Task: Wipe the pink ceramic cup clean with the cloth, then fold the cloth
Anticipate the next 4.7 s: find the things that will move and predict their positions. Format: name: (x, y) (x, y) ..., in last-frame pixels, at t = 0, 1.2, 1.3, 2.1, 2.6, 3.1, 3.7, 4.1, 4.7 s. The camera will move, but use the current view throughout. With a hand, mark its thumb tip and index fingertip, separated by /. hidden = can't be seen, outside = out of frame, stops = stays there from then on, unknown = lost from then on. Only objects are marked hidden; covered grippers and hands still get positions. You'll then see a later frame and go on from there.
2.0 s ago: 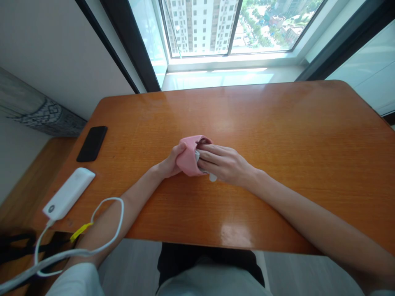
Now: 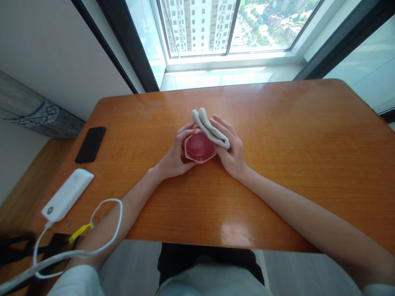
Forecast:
pink ceramic cup: (199, 147) (194, 160) (197, 159) (189, 146) (187, 152) (188, 150) (189, 146) (189, 144) (186, 143)
white cloth: (210, 129) (205, 150) (207, 147) (198, 141) (196, 145) (196, 144) (200, 137) (199, 139) (195, 140)
left hand: (203, 165)/(196, 132) (199, 155)/(201, 145) (203, 161)/(202, 146) (189, 142)/(188, 135) (195, 150)/(190, 142) (193, 145)/(193, 137) unknown
right hand: (213, 142)/(210, 122) (199, 160)/(203, 141) (201, 158)/(206, 134) (201, 153)/(200, 127) (200, 153)/(190, 136) (199, 155)/(192, 134) (204, 149)/(199, 126) (203, 150)/(197, 129) (200, 152)/(193, 131)

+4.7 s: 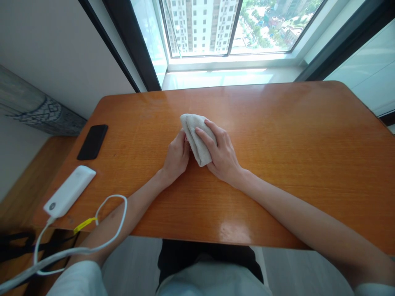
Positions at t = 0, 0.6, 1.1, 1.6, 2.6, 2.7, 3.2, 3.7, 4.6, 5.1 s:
pink ceramic cup: (188, 141) (191, 154) hidden hidden (194, 149) (199, 144) (192, 151) (195, 148) (201, 143) (188, 148)
white cloth: (197, 138) (196, 144) (198, 141) (198, 140) (201, 136) (208, 132) (199, 137) (199, 139) (210, 130) (197, 138)
left hand: (191, 137)/(192, 141) (196, 151)/(197, 143) (200, 148)/(196, 138) (199, 148)/(195, 139) (199, 149)/(198, 137) (199, 148)/(197, 135) (199, 148)/(198, 138) (199, 149)/(198, 142) (198, 148)/(195, 130) (192, 142)/(191, 140)
right hand: (202, 150)/(195, 129) (199, 156)/(191, 137) (201, 155)/(191, 134) (199, 157)/(190, 137) (205, 147)/(197, 127) (210, 144)/(207, 121) (203, 150)/(195, 131) (201, 154)/(191, 137) (213, 140)/(211, 122) (205, 149)/(202, 125)

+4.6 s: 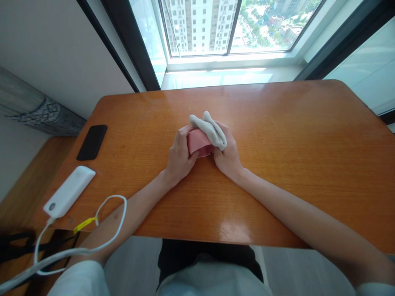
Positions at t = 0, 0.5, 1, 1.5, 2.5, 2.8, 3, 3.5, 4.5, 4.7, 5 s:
pink ceramic cup: (200, 143) (187, 148) (191, 146) (194, 150) (198, 146) (200, 144) (201, 143) (198, 144) (199, 145) (199, 145) hidden
white cloth: (209, 130) (196, 138) (200, 134) (200, 137) (206, 132) (195, 139) (211, 130) (207, 132) (196, 138) (206, 130) (193, 140)
left hand: (198, 148)/(194, 130) (191, 142)/(190, 140) (191, 145)/(191, 140) (193, 148)/(194, 142) (198, 148)/(193, 139) (198, 148)/(195, 142) (197, 147)/(191, 136) (197, 147)/(192, 137) (196, 147)/(194, 143) (196, 146)/(191, 139) unknown
right hand: (212, 140)/(210, 122) (204, 148)/(201, 124) (208, 145)/(207, 122) (204, 150)/(201, 126) (211, 145)/(205, 122) (202, 155)/(190, 137) (215, 141)/(209, 118) (212, 144)/(206, 122) (201, 157)/(190, 138) (212, 144)/(204, 123) (199, 161)/(186, 144)

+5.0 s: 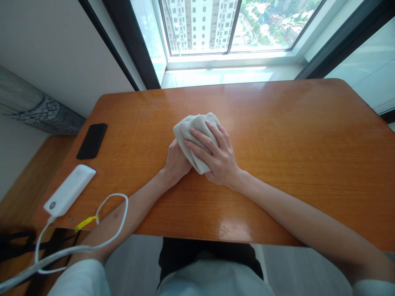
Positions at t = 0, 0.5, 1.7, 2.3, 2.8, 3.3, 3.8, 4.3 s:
pink ceramic cup: hidden hidden (201, 138) (202, 138) (192, 139) (195, 140) (200, 141) (197, 141)
white cloth: (194, 139) (196, 138) (228, 124) (233, 123) (207, 132) (206, 134) (212, 132) (208, 136)
right hand: (200, 159)/(188, 143) (205, 156)/(192, 136) (234, 123)/(227, 115) (242, 118)/(239, 113) (201, 155)/(194, 128) (200, 154)/(194, 128) (207, 144)/(200, 121) (203, 151)/(195, 129)

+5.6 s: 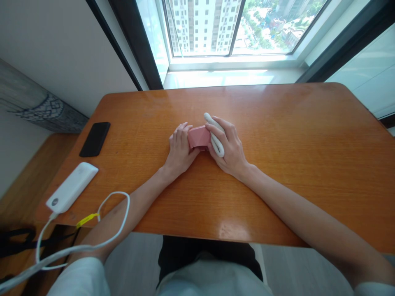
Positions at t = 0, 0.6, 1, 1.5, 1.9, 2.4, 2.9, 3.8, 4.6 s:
pink ceramic cup: (199, 137) (199, 136) (200, 140) (203, 140) (208, 140) (199, 144) (198, 143) hidden (202, 141)
white cloth: (215, 136) (220, 127) (212, 131) (218, 132) (228, 125) (212, 134) (210, 133) (212, 135) (216, 135)
left hand: (199, 146)/(192, 126) (190, 140)/(189, 129) (198, 146)/(198, 131) (198, 147)/(198, 132) (198, 148)/(197, 132) (201, 148)/(200, 135) (202, 147)/(202, 134) (202, 149)/(203, 136) (199, 149)/(199, 131)
right hand: (208, 146)/(204, 125) (215, 133)/(209, 115) (209, 144)/(199, 127) (213, 140)/(205, 124) (225, 129)/(218, 118) (205, 154)/(199, 132) (202, 153)/(195, 133) (197, 159)/(187, 142) (211, 141)/(203, 126)

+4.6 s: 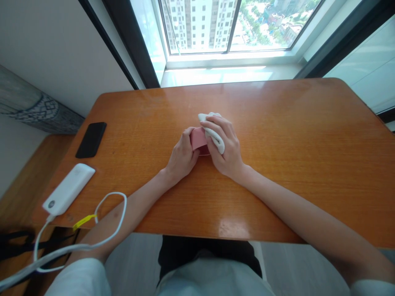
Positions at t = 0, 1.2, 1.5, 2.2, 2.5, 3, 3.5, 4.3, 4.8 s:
pink ceramic cup: (199, 140) (203, 139) (202, 140) (204, 142) (205, 142) (206, 144) (203, 145) (197, 147) (202, 144)
white cloth: (213, 133) (220, 132) (217, 137) (200, 146) (200, 148) (221, 128) (208, 135) (209, 135) (217, 132)
left hand: (196, 148)/(196, 129) (200, 147)/(198, 133) (203, 149)/(200, 133) (207, 152)/(195, 127) (208, 155)/(188, 125) (198, 148)/(195, 123) (204, 150)/(193, 124) stops
right hand: (208, 140)/(200, 124) (216, 135)/(208, 121) (208, 139)/(201, 124) (195, 150)/(188, 138) (192, 155)/(182, 145) (224, 127)/(209, 130) (191, 155)/(180, 135) (200, 147)/(192, 130) (211, 134)/(202, 126)

